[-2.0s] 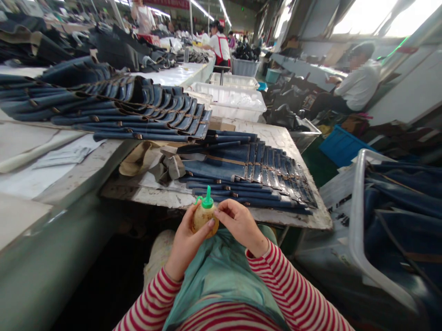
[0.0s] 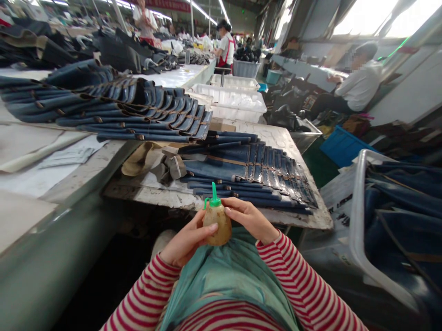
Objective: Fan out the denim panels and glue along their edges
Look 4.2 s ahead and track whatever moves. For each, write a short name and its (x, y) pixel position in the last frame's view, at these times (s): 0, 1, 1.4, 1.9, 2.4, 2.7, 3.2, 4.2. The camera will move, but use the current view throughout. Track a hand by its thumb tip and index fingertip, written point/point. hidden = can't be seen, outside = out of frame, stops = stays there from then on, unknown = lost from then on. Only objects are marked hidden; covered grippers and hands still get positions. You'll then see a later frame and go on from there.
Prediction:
glue squeeze bottle with green nozzle: (216, 223) (210, 214) (207, 211) (208, 212) (205, 210) (203, 210) (207, 211) (191, 208)
left hand: (218, 223)/(219, 207) (219, 218)/(209, 200) (218, 219)/(204, 199) (215, 220)/(204, 200) (216, 218)/(201, 199) (215, 218)/(200, 199) (214, 220)/(203, 200) (182, 204)/(196, 200)
right hand: (225, 210)/(216, 202) (222, 208)/(220, 210) (222, 210)/(217, 210) (223, 212)/(219, 216) (222, 206)/(218, 207) (221, 208)/(214, 208) (223, 211)/(220, 215) (230, 209)/(230, 221)

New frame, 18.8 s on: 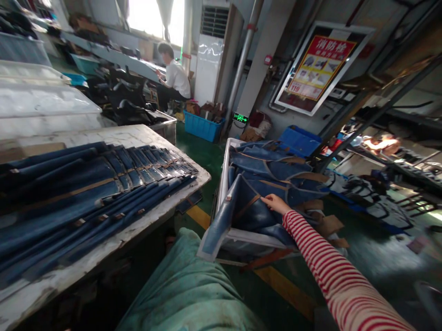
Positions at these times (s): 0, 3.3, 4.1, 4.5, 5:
bunch of blue denim panels with tan seam: (243, 211) (213, 260) (212, 280) hidden hidden
right hand: (259, 198)/(260, 198) (306, 157)/(305, 157) unknown

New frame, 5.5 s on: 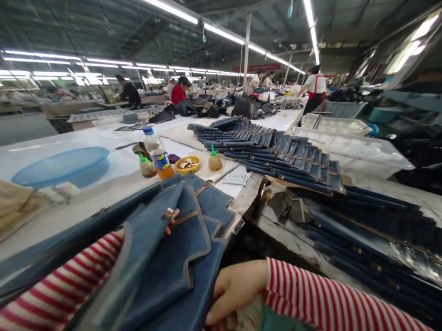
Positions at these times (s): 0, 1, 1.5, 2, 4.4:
bunch of blue denim panels with tan seam: (152, 262) (141, 253) (128, 277) (137, 278) (102, 285)
right hand: outside (171, 290)/(163, 277) (207, 274)/(186, 275) (214, 300)/(191, 279) outside

